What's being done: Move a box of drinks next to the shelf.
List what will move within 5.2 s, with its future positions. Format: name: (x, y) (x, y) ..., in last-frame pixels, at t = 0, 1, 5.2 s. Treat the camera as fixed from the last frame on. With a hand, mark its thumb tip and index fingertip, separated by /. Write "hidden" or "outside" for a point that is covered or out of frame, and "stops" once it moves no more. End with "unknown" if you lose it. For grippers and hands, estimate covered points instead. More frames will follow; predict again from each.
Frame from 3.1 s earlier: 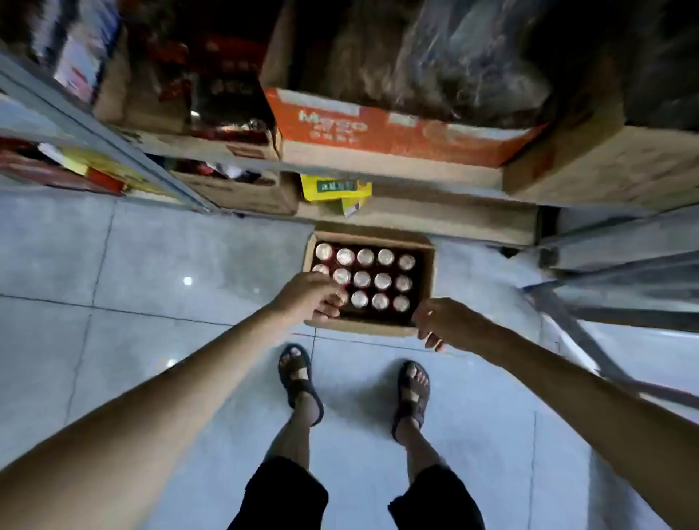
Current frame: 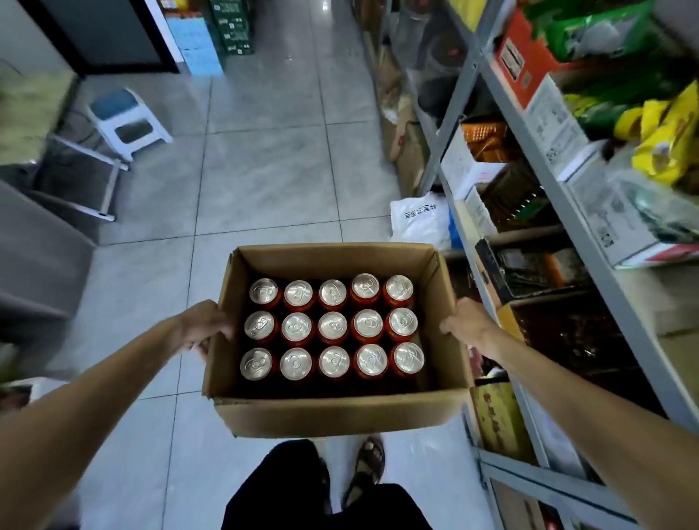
open cardboard box of cans: (339, 337) (318, 42) hidden
left hand: (229, 322)/(226, 324) (256, 32)/(259, 36) unknown
right hand: (441, 323)/(447, 323) (380, 37)/(381, 30) unknown

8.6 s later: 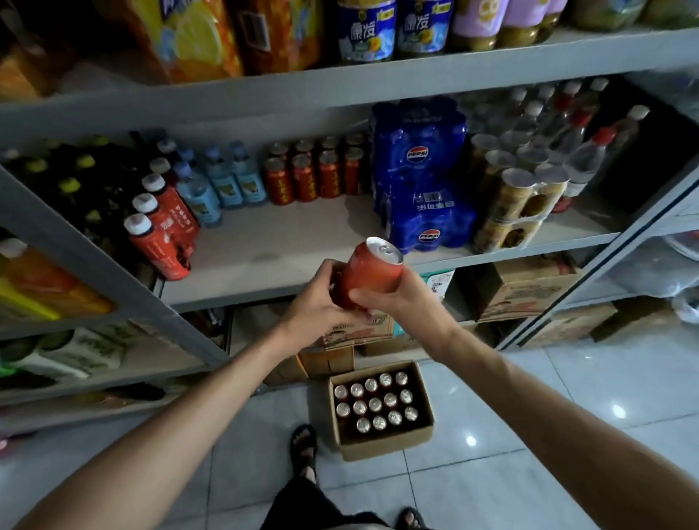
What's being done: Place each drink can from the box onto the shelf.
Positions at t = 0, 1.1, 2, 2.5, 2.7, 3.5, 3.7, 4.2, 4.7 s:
red drink can: (369, 273) (284, 202) (281, 192) (282, 199) stops
left hand: (368, 317)/(352, 272) (265, 291)/(267, 243) (264, 292)/(267, 244) (265, 291)/(266, 244) (262, 290)/(266, 253) (353, 345)/(355, 345) (344, 362)/(344, 364) (339, 404)/(337, 404) (329, 406)/(332, 405)
right hand: (346, 294)/(363, 260) (279, 219)/(292, 194) (277, 210)/(294, 192) (283, 226)/(301, 204) (303, 248)/(306, 237) (394, 362)/(391, 356) (375, 397)/(372, 394) (347, 426)/(354, 426) (362, 424)/(366, 421)

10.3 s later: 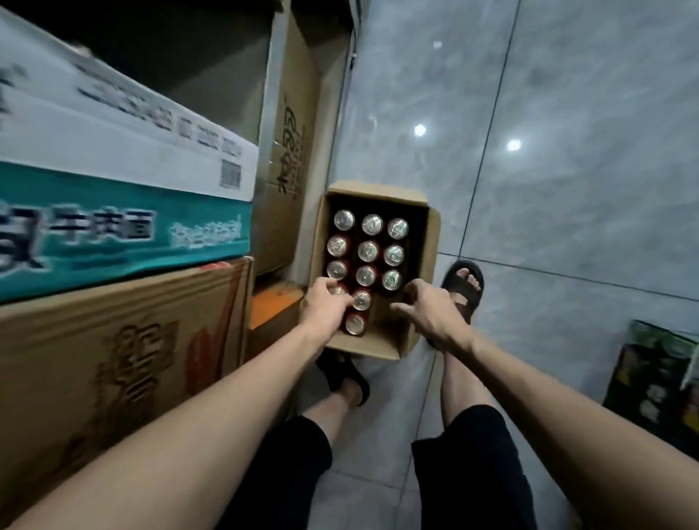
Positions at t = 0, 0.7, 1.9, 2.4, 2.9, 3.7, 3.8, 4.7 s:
left hand: (353, 299)/(337, 284) (337, 274)/(304, 249) unknown
right hand: (391, 305)/(407, 295) (392, 277)/(385, 270) unknown

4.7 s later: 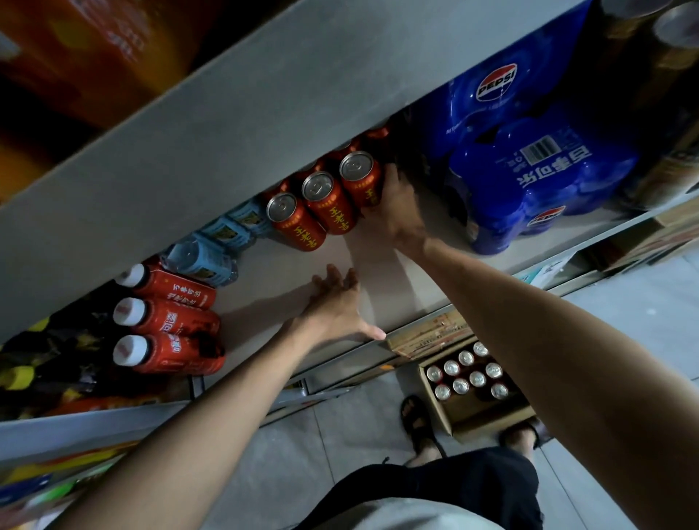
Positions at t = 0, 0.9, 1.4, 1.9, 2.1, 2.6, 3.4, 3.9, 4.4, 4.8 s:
red drink can: (461, 386) (461, 386) (461, 386) (461, 386) (461, 386) (461, 386) (460, 388) (509, 410) (613, 465) (468, 314)
left hand: (386, 336)/(350, 269) (387, 335)/(350, 267) (391, 334)/(378, 283) (500, 413)/(500, 401) (487, 420)/(486, 414) (447, 386)/(432, 378) (438, 387)/(422, 363) (489, 435)/(499, 401) (600, 509)/(625, 458) (472, 378)/(457, 300)
right hand: (362, 207)/(378, 169) (359, 208)/(376, 168) (428, 267)/(429, 245) (566, 434)/(561, 425) (551, 470)/(545, 459) (470, 406)/(471, 390) (460, 394)/(462, 387) (511, 409)/(523, 399) (659, 447)/(624, 391) (460, 292)/(494, 244)

